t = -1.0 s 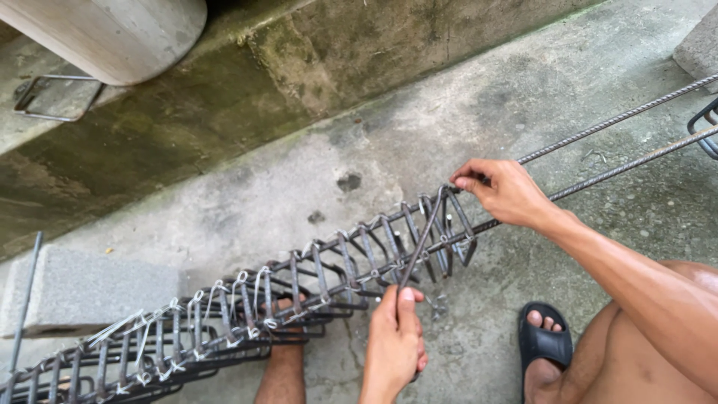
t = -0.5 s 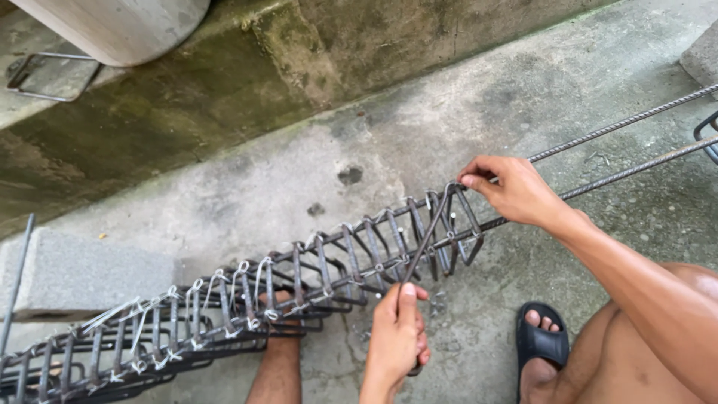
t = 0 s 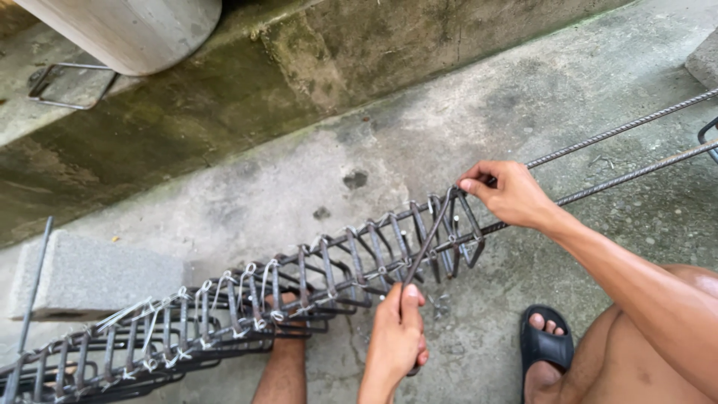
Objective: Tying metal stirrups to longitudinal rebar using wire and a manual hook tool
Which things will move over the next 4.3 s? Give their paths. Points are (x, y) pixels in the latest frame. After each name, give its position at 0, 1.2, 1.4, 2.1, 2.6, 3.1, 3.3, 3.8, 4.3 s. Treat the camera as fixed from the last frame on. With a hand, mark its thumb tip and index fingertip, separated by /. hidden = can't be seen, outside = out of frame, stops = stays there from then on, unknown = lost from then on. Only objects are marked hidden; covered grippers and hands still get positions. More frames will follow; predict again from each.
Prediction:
metal rebar tying hook with loop handle: (409, 277) (405, 273) (427, 277) (447, 280) (427, 280) (409, 281) (432, 287) (491, 295) (515, 286)
left hand: (410, 292)/(421, 305) (410, 290)/(416, 304) (429, 298)/(431, 305) (454, 311)/(445, 304) (432, 308)/(436, 308) (402, 296)/(423, 309) (431, 301)/(453, 314) (500, 299)/(520, 307) (517, 278)/(540, 276)
right hand: (466, 187)/(464, 186) (457, 181)/(454, 182) (456, 180)/(454, 181) (453, 184)/(450, 185) (448, 186)/(443, 179) (454, 186)/(441, 180) (453, 186)/(440, 180) (481, 190)/(439, 185) (485, 196)/(439, 190)

